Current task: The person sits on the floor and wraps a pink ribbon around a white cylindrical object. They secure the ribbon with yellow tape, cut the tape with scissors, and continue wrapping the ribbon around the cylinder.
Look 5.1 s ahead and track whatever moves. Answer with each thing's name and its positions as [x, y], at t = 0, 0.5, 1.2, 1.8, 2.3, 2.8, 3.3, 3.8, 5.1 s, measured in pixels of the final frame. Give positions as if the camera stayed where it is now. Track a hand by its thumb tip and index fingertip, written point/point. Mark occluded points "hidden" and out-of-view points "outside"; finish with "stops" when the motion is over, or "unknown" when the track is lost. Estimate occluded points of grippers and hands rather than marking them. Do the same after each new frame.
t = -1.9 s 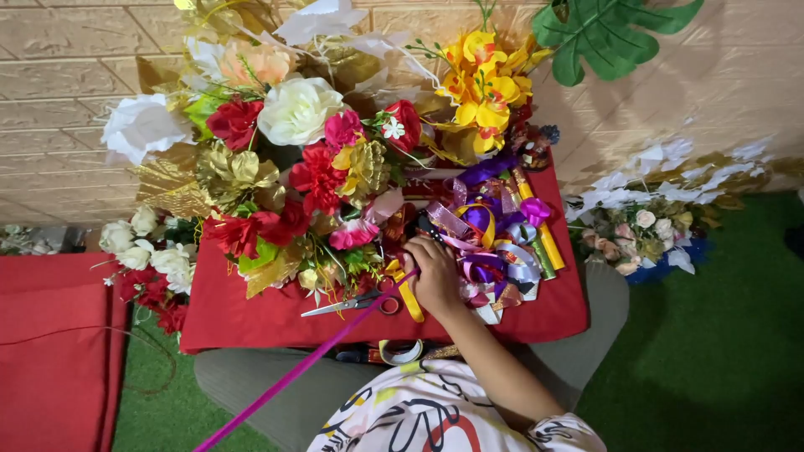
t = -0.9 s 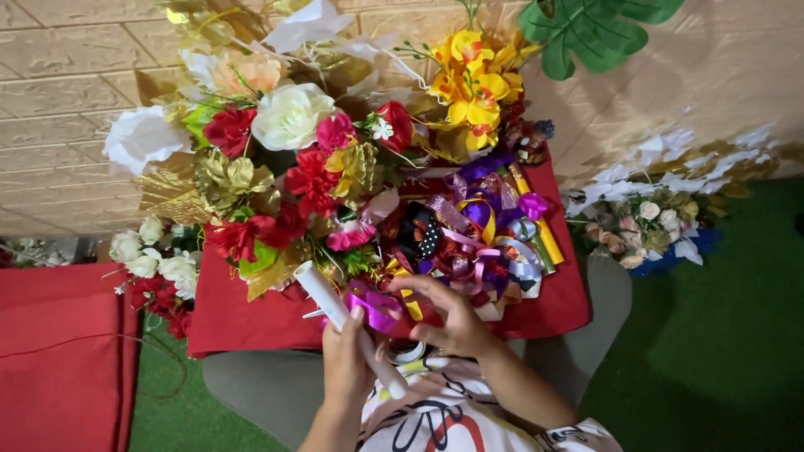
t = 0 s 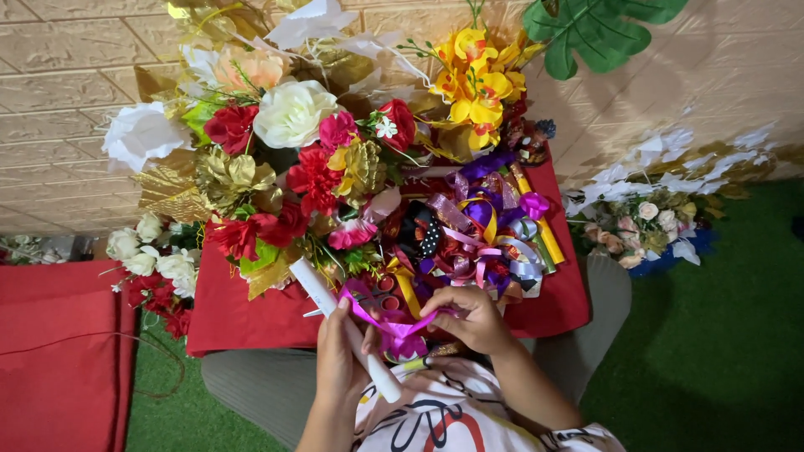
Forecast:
white cylindrical tube: [345, 329] [344, 333] [380, 319] [390, 329] [406, 337] [402, 332] [398, 328] [399, 324] [396, 322]
pink satin ribbon: [396, 326] [417, 326] [418, 328] [420, 329] [433, 332] [425, 334] [423, 334] [425, 359] [424, 357]
left hand: [349, 300]/[353, 312] [369, 322]/[364, 342] [419, 325]/[411, 340] [417, 328]/[419, 321] [414, 340]/[414, 347] [419, 328]/[401, 350] [417, 331]/[412, 343] [431, 329]/[428, 311] [414, 334]/[411, 338]
right hand: [429, 318]/[424, 314] [446, 295]/[442, 290] [450, 308]/[443, 295] [431, 314]/[435, 307] [418, 315]/[434, 312] [430, 310]/[436, 310] [436, 305]/[441, 303] [442, 308]/[442, 311] [419, 324]/[415, 317]

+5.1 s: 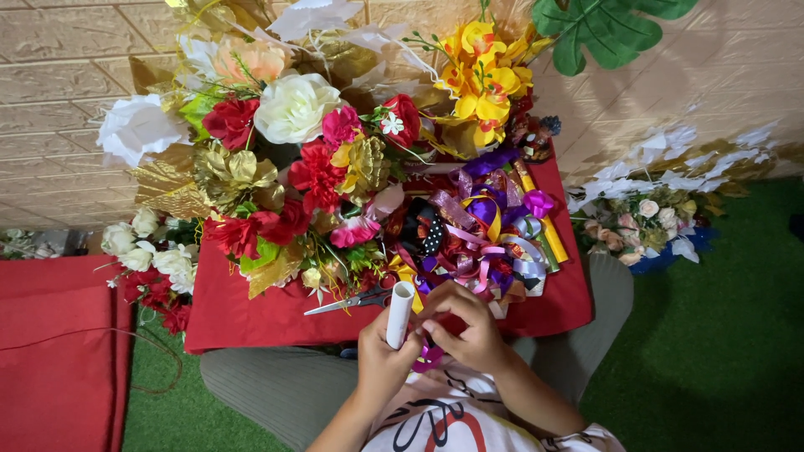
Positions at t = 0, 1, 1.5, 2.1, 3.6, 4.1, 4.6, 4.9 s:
left hand: [417, 333]/[414, 336] [410, 323]/[417, 318] [423, 321]/[422, 316] [420, 326]/[420, 326] [425, 318]/[420, 326] [421, 319]/[418, 318] [425, 323]/[430, 311] [430, 328]/[435, 330]
right hand: [423, 323]/[419, 316] [427, 310]/[429, 306] [427, 320]/[431, 315] [424, 322]/[429, 316] [427, 321]/[430, 316] [426, 317]/[428, 310] [434, 308]/[436, 302] [442, 305]/[444, 302]

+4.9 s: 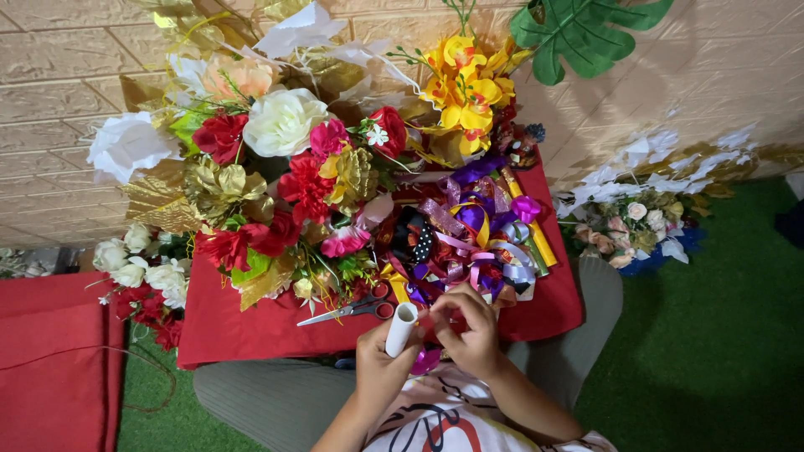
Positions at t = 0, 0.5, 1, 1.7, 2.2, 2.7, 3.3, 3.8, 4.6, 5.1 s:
white cylindrical tube: [398, 334] [395, 331] [393, 330] [386, 324] [387, 324] [391, 325] [398, 325] [383, 323] [371, 319] [344, 312]
pink satin ribbon: [425, 359] [424, 352] [424, 351] [415, 337] [415, 334] [417, 330] [421, 337] [414, 330] [411, 340] [417, 338]
left hand: [421, 335]/[426, 336] [418, 335]/[424, 313] [415, 335]/[421, 311] [405, 337]/[406, 302] [410, 331]/[413, 303] [411, 336]/[416, 304] [417, 335]/[421, 312] [415, 332]/[401, 305] [412, 325]/[392, 304] [384, 312]/[367, 294]
right hand: [431, 311]/[434, 308] [455, 304]/[449, 301] [465, 304]/[454, 306] [575, 269]/[555, 281] [550, 257]/[542, 258] [513, 261]/[518, 241] [430, 318]/[425, 312] [417, 332]/[406, 312] [418, 333]/[417, 329] [433, 329]/[430, 326]

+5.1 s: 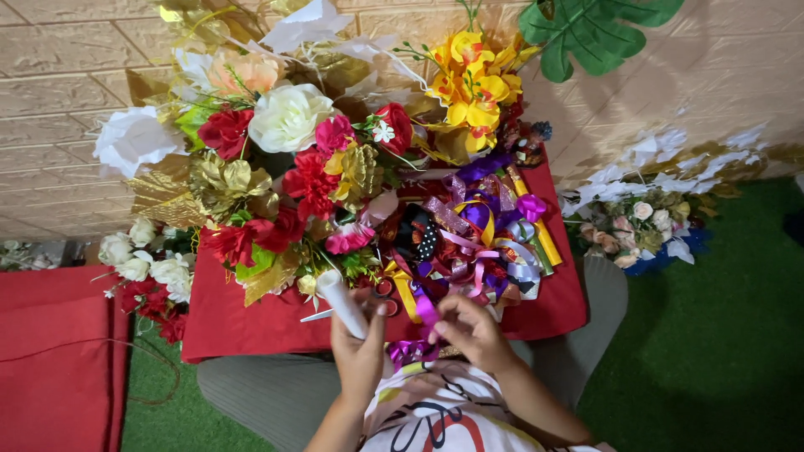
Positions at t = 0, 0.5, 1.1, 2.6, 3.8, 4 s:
white cylindrical tube: [345, 310] [425, 324] [427, 323] [419, 329] [430, 364] [440, 345]
pink satin ribbon: [418, 336] [445, 336] [450, 332] [450, 332] [463, 322] [443, 302]
left hand: [385, 311]/[369, 293] [427, 326]/[435, 320] [432, 329]/[427, 290] [419, 338]/[434, 302] [438, 344]/[452, 310] [439, 342]/[453, 313]
right hand: [435, 327]/[432, 325] [459, 325]/[454, 323] [462, 310]/[461, 310] [467, 308]/[465, 308] [467, 313]/[462, 308] [464, 308]/[467, 293]

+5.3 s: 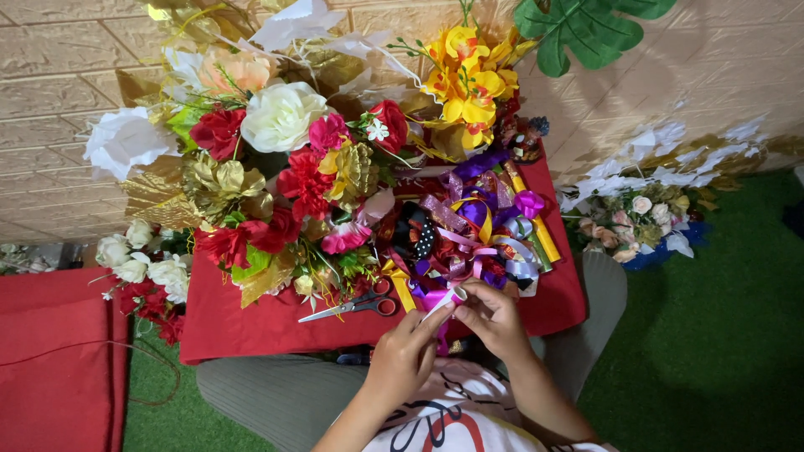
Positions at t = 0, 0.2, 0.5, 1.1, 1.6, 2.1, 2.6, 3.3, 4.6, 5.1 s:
white cylindrical tube: [433, 323] [436, 323] [439, 323] [435, 330] [429, 342] [404, 347] [266, 386] [273, 389] [275, 389] [281, 388]
pink satin ribbon: [438, 308] [441, 305] [443, 308] [436, 323] [436, 349] [414, 356] [307, 381] [304, 391] [305, 389] [309, 374]
yellow tape roll: hidden hidden hidden hidden hidden hidden [400, 357] [398, 353] [380, 361] [414, 329]
left hand: [428, 338]/[448, 303] [430, 337]/[450, 304] [438, 336]/[430, 325] [448, 339]/[440, 322] [445, 338]/[454, 339] [413, 339]/[421, 346] [249, 370]/[278, 357] [257, 380]/[285, 362] [260, 380]/[291, 362] [268, 367]/[304, 360]
right hand: [456, 307]/[448, 288] [458, 310]/[450, 287] [457, 312]/[450, 297] [447, 324]/[440, 307] [442, 343]/[427, 324] [438, 329]/[418, 314] [452, 309]/[442, 308] [401, 371]/[400, 343] [383, 378]/[394, 376] [448, 309]/[421, 315]

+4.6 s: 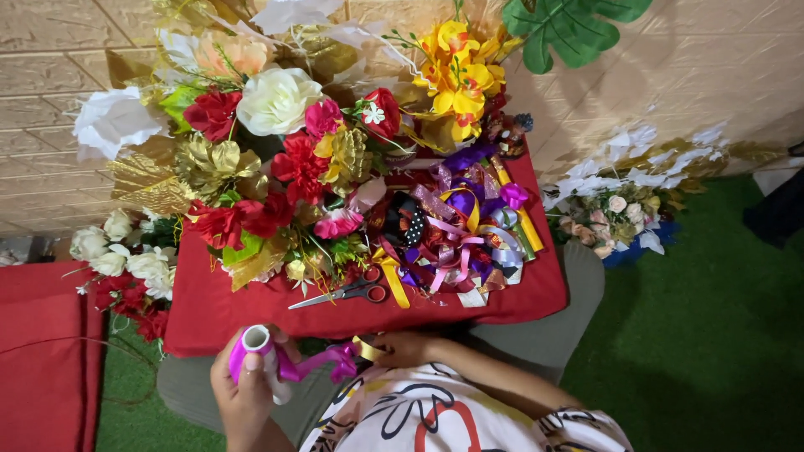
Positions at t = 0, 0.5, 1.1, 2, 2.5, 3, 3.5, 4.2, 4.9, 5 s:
white cylindrical tube: [269, 364] [274, 365] [358, 347] [359, 348] [364, 355] [367, 351] [364, 350] [363, 354] [343, 386] [339, 391]
pink satin ribbon: [299, 364] [302, 351] [358, 316] [345, 319] [358, 338] [377, 347] [396, 351] [398, 353] [389, 361] [386, 363]
yellow tape roll: [368, 348] [405, 310] [415, 322] [405, 306] [420, 327] [400, 296] [389, 289] [388, 292] [373, 325] [369, 329]
left hand: [255, 354]/[284, 339] [261, 343]/[297, 338] [368, 316]/[388, 323] [340, 318]/[367, 297] [365, 342]/[387, 352] [399, 348]/[402, 336] [416, 348]/[406, 325] [417, 350]/[405, 327] [406, 366]/[396, 348] [401, 367]/[390, 355]
right hand: [371, 365]/[382, 363] [437, 292]/[411, 298] [435, 289]/[419, 291] [439, 313]/[421, 286] [449, 328]/[430, 293] [423, 319]/[426, 299] [415, 313]/[421, 303] [420, 306]/[423, 306] [398, 315]/[401, 316] [393, 318]/[396, 319]

